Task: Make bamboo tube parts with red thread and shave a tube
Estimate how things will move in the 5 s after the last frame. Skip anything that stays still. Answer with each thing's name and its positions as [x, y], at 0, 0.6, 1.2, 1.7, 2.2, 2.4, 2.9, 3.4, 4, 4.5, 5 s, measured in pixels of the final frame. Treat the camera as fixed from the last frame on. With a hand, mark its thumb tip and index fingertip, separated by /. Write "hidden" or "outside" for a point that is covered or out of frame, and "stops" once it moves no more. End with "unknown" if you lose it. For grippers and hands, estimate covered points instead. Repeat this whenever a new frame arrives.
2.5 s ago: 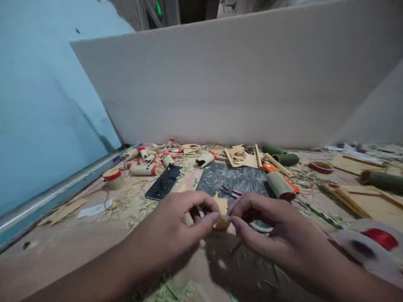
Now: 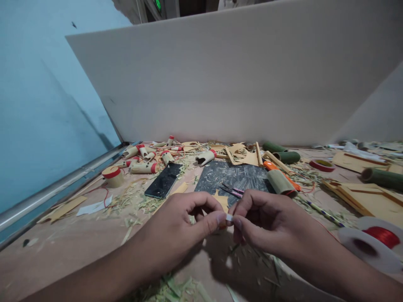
small tan strip with white tape backing: [229, 218] [228, 216] [227, 214] [229, 217] [226, 220] [228, 219] [226, 209] [226, 212] [226, 209] [226, 214] [227, 213]
left hand: [228, 213]/[226, 225] [226, 213]/[226, 225] [227, 211]/[226, 224] [228, 212]/[225, 223] [225, 211]/[226, 222] [226, 217]/[224, 222] [225, 206]/[223, 212] [227, 216]/[225, 219] [226, 202]/[223, 212] [227, 209]/[222, 222] [223, 210]/[221, 220]
right hand: [226, 222]/[238, 228] [229, 213]/[237, 228] [223, 221]/[234, 229] [223, 226]/[229, 230] [227, 220]/[233, 231] [227, 223]/[236, 234] [224, 218]/[225, 221] [226, 216]/[234, 225] [223, 220]/[231, 228] [221, 219]/[228, 229] [222, 224]/[228, 229]

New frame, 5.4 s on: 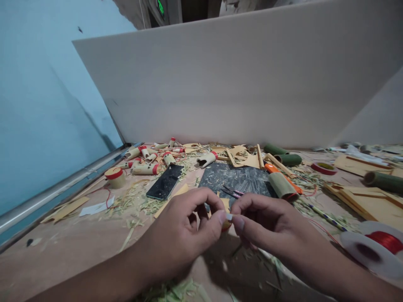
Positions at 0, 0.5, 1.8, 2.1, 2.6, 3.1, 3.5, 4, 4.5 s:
right hand: [226, 222]/[233, 229] [223, 223]/[231, 231] [227, 224]/[233, 233] [226, 224]/[234, 234] [227, 220]/[231, 228] [228, 215]/[229, 227] [231, 219]/[226, 228] stops

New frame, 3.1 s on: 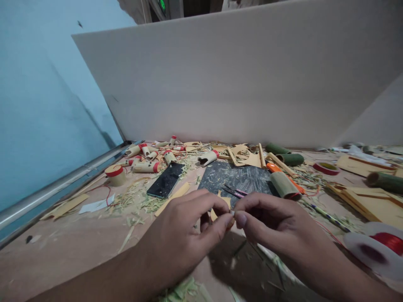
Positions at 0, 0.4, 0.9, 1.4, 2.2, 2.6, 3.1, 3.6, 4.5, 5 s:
left hand: [231, 217]/[231, 223] [228, 218]/[232, 223] [228, 220]/[230, 223] [227, 220]/[232, 222] [227, 222]/[234, 223] [227, 222]/[233, 223] [226, 219]/[234, 223] [227, 220]/[235, 224] [224, 219]/[232, 223] [224, 221]/[228, 231]
right hand: [231, 214]/[232, 226] [234, 218]/[228, 228] [234, 219]/[232, 230] [236, 217]/[230, 228] [237, 218]/[231, 227] [235, 218]/[233, 230] [234, 220]/[231, 227] [234, 219]/[233, 226] [230, 222]/[237, 228] [225, 224]/[235, 230]

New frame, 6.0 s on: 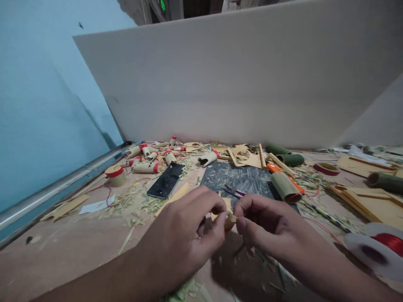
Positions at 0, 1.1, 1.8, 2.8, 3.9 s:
short bamboo tube with red rim: [227, 225] [227, 225] [227, 225] [232, 218] [232, 224]
small tan strip with white tape backing: [232, 218] [240, 235] [229, 211] [231, 225] [229, 233]
left hand: [220, 216]/[224, 223] [229, 236]/[240, 240] [228, 204]/[221, 209] [225, 217]/[224, 221] [226, 222]/[226, 229]
right hand: [229, 224]/[240, 229] [233, 235]/[239, 244] [230, 227]/[217, 214] [227, 206]/[218, 206] [224, 217]/[215, 212]

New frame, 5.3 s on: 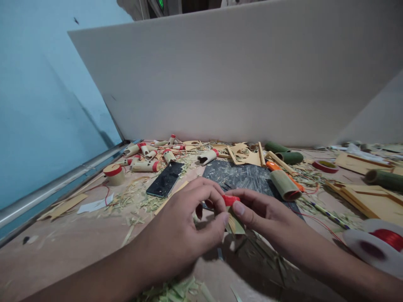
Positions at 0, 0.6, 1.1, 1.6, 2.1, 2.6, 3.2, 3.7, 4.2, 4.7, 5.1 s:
short bamboo tube with red rim: [233, 216] [233, 215] [230, 215] [228, 219] [225, 220] [225, 213] [216, 203] [217, 215] [228, 204] [224, 213] [224, 212]
small tan strip with white tape backing: [230, 224] [231, 223] hidden hidden hidden [225, 219] [208, 206] [220, 219] [223, 219] [226, 219] [230, 219]
left hand: [226, 215]/[226, 221] [226, 214]/[224, 219] [228, 222]/[224, 210] [235, 220]/[222, 213] [240, 224]/[226, 208] [224, 234]/[231, 204] [208, 213]/[218, 192] [205, 212]/[213, 203] [229, 216]/[226, 178] [231, 224]/[229, 203] [241, 231]/[230, 201]
right hand: [227, 206]/[216, 202] [227, 206]/[216, 200] [227, 204]/[216, 200] [226, 213]/[214, 202] [229, 215]/[214, 199] [233, 200]/[215, 199] [233, 193]/[229, 189] [226, 209]/[214, 195] [231, 201]/[219, 184] [227, 209]/[215, 193] [229, 208]/[215, 194]

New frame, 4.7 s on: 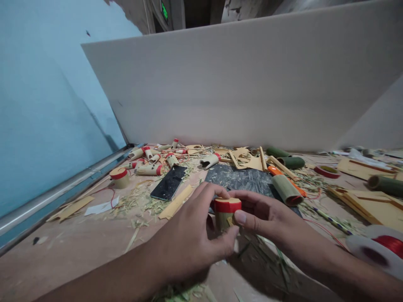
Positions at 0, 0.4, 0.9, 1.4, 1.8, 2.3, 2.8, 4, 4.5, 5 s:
short bamboo tube with red rim: [227, 216] [227, 215] [224, 216] [218, 227] [219, 227] [219, 227] [219, 227] [219, 227] [219, 227] hidden
small tan strip with white tape backing: hidden hidden hidden [193, 252] [193, 252] hidden hidden [232, 221] stops
left hand: [234, 227]/[232, 206] [244, 233]/[233, 205] [220, 210]/[219, 206] [184, 253]/[189, 248] [179, 249]/[184, 251] [186, 245]/[190, 253] [184, 251]/[189, 253] [230, 222]/[231, 225] [230, 212]/[228, 229] [231, 223]/[229, 227]
right hand: [231, 212]/[218, 196] [232, 211]/[219, 197] [226, 217]/[215, 199] [222, 237]/[211, 216] [224, 237]/[214, 207] [223, 245]/[218, 200] [223, 243]/[218, 201] [232, 222]/[234, 234] [230, 231]/[238, 236] [230, 226]/[237, 231]

